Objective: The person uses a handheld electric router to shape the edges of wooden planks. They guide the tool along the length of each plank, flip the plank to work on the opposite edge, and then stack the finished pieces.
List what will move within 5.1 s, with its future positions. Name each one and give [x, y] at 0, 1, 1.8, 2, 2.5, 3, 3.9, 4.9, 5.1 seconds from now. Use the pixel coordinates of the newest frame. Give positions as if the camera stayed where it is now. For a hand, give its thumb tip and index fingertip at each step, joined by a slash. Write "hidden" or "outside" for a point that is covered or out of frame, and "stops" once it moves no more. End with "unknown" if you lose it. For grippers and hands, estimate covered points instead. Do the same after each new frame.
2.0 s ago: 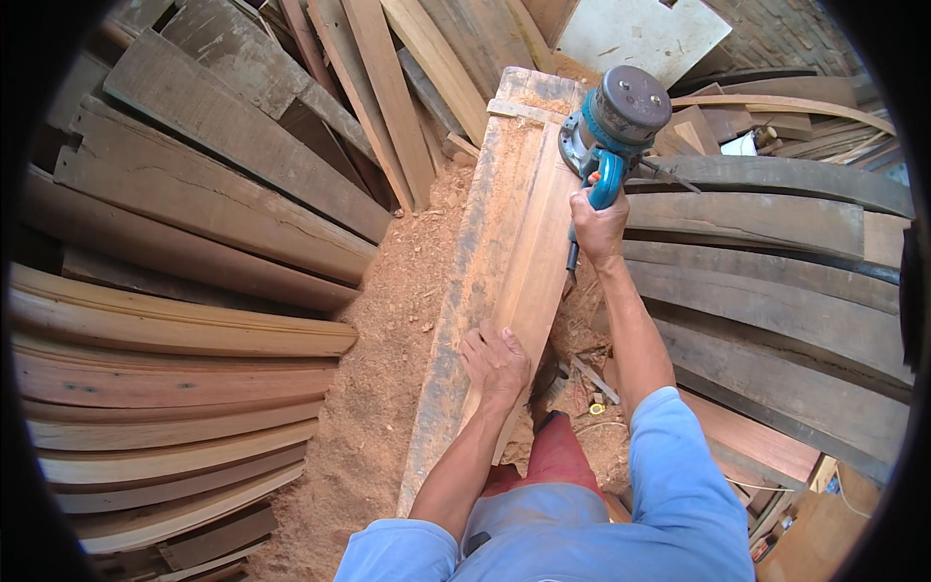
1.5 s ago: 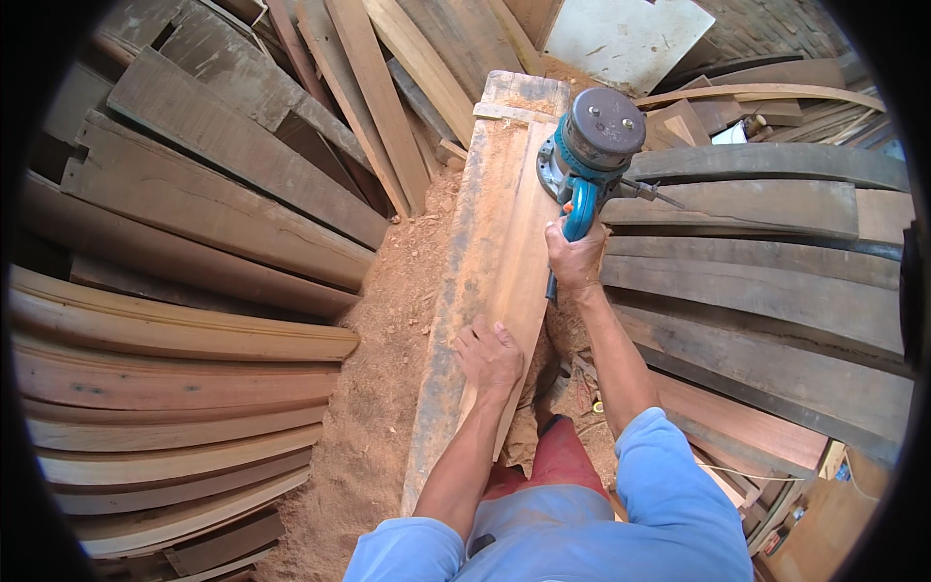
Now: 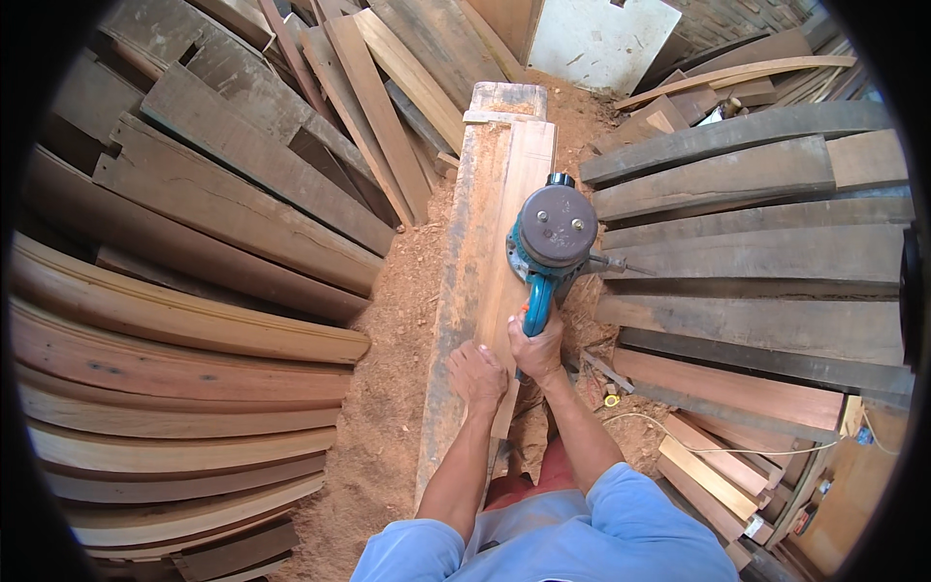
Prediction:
teal electric router: [551, 242] [564, 170] [566, 111] [568, 97] [552, 233] [560, 180] [559, 174] [565, 100] [562, 141]
right hand: [515, 319]/[530, 292] [533, 242]/[543, 227] [542, 169]/[551, 154] [545, 153]/[554, 137] [519, 307]/[531, 288] [531, 255]/[541, 239] [529, 245]/[541, 227] [544, 158]/[552, 144] [541, 209]/[550, 190]

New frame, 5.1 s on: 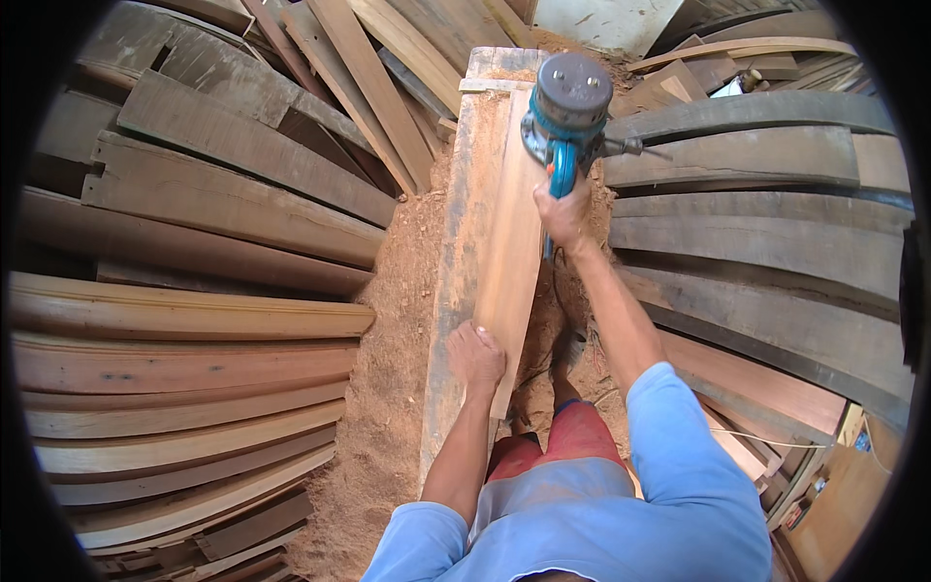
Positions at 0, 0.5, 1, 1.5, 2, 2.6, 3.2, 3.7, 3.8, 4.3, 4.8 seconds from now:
teal electric router: [566, 112] [534, 325] [550, 279] [549, 258] [554, 215] [562, 158] [523, 367] [532, 341] [535, 334] [543, 288] [560, 153]
left hand: [482, 331]/[471, 325] [472, 347]/[468, 342] [475, 348]/[472, 344] [476, 349]/[472, 347] [475, 351]/[471, 345] [471, 351]/[468, 343] [465, 348]/[455, 335] stops
right hand: [542, 185]/[553, 164] [502, 398]/[516, 373] [506, 357]/[519, 343] [510, 334]/[523, 321] [517, 296]/[530, 280] [528, 234]/[539, 211] [484, 435]/[495, 423] [489, 409]/[501, 403] [491, 403]/[503, 397] [499, 366]/[513, 347] [526, 228]/[538, 203]

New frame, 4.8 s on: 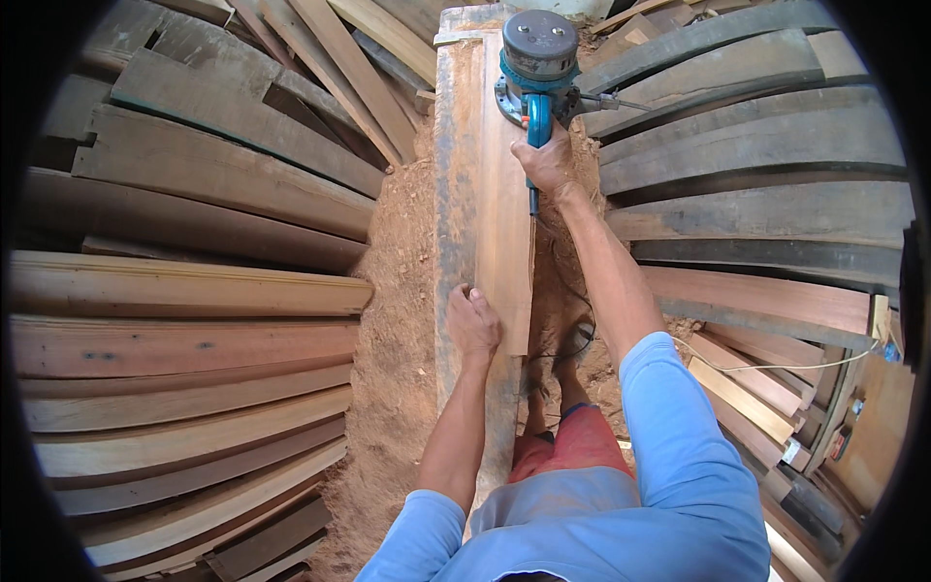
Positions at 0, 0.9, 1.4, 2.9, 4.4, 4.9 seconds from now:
teal electric router: [537, 70] [530, 349] [534, 313] [536, 132] [538, 224] [539, 238]
light wooden plank: [503, 186] [504, 190] [504, 190] [499, 209] [490, 197] [489, 198]
left hand: [475, 290]/[465, 287] [464, 343]/[468, 308] [472, 347]/[471, 312] [475, 346]/[472, 313] [466, 335]/[472, 311] [466, 335]/[473, 311]
right hand: [517, 145]/[525, 122] [502, 425]/[511, 407] [497, 397]/[508, 374] [516, 214]/[523, 188] [514, 303]/[522, 296] [511, 324]/[522, 309]

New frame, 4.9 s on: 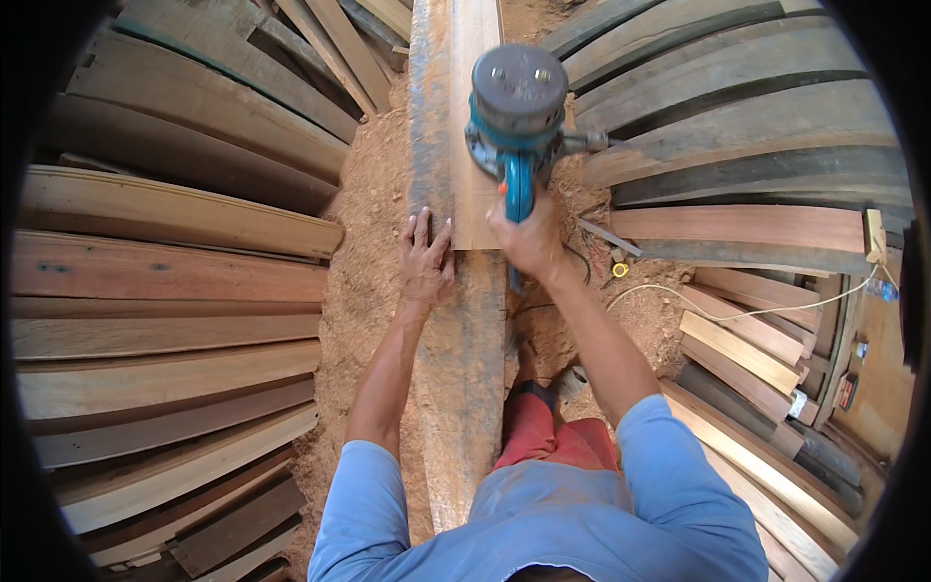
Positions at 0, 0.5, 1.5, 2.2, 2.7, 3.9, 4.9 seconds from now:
teal electric router: [516, 111] [518, 257] [507, 28] [515, 269] [522, 133] outside [512, 28]
light wooden plank: [464, 105] [480, 103] [476, 113] [481, 101] [475, 92] [482, 100] [477, 105]
left hand: [443, 254]/[450, 224] [445, 255]/[450, 222] [446, 258]/[450, 226] [444, 252]/[449, 224] [444, 252]/[449, 222] [465, 185]/[458, 189] [457, 159]/[453, 171]
right hand: [493, 207]/[504, 191] [491, 352]/[500, 326] [489, 100]/[495, 77] [489, 360]/[499, 341] [497, 233]/[508, 211] [493, 25]/[496, 14] [496, 98]/[502, 82]

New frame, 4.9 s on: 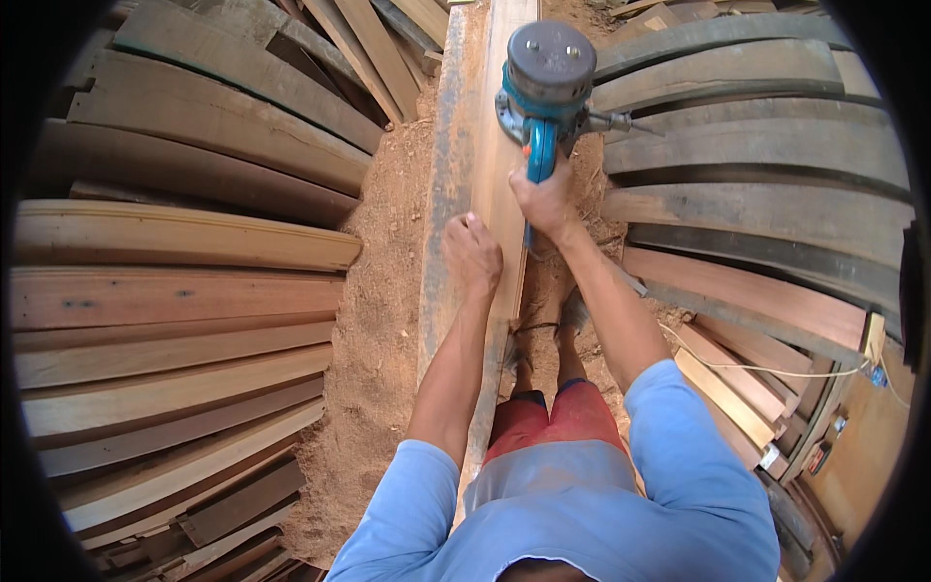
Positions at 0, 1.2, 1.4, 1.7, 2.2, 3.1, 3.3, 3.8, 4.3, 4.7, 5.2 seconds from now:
teal electric router: [545, 87] [542, 78] [537, 62] [539, 125] [513, 327] [540, 76] [541, 36] outside outside [598, 22] [583, 198]
light wooden plank: [499, 157] [499, 154] [498, 163] [493, 174] [502, 151] [497, 145] [499, 141] [507, 135] [505, 139] [502, 133] [494, 136]
left hand: [473, 216]/[468, 222] [466, 232]/[471, 224] [467, 234]/[467, 225] [465, 229]/[461, 224] [453, 227]/[461, 221] [471, 194]/[468, 206] [477, 197]/[469, 208] [481, 202]/[468, 212] [476, 204]/[463, 213] [473, 200]/[463, 209] [464, 198]/[454, 213]
right hand: [518, 169]/[526, 148] [513, 155]/[524, 137] [512, 128]/[521, 106] [506, 205]/[520, 186] [482, 403]/[492, 385] [510, 161]/[522, 133] [514, 112]/[525, 90] [522, 49]/[529, 35] [520, 9]/outside [587, 31]/[588, 32] [583, 186]/[581, 191]

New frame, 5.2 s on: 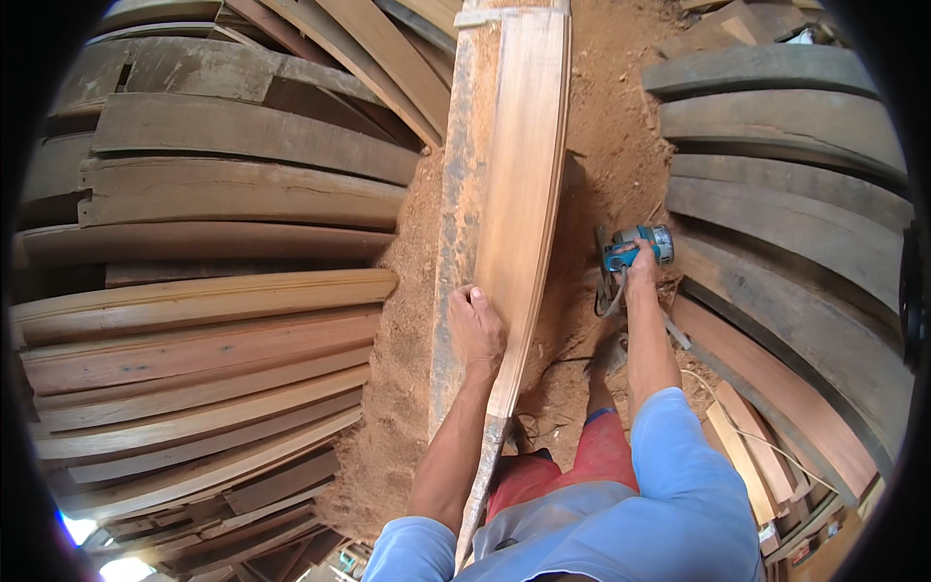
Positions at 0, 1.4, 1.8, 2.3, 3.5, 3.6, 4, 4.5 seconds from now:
teal electric router: [634, 250] [614, 265] stops
light wooden plank: [521, 204] [518, 208] [528, 221] [451, 257] [484, 319] [487, 323] [491, 323] [482, 306]
left hand: [475, 290]/[471, 291] [503, 286]/[472, 278] [528, 325]/[485, 291] [485, 350]/[455, 295] [479, 421]/[461, 395] [481, 422]/[462, 397] [486, 422]/[466, 394] [478, 408]/[460, 379]
right hand: [636, 235]/[633, 243] [512, 356]/[520, 347] [499, 392]/[531, 377] [504, 404]/[524, 396] [619, 411]/[618, 423] [614, 412]/[614, 424] [620, 417]/[620, 428] [620, 417]/[619, 426]

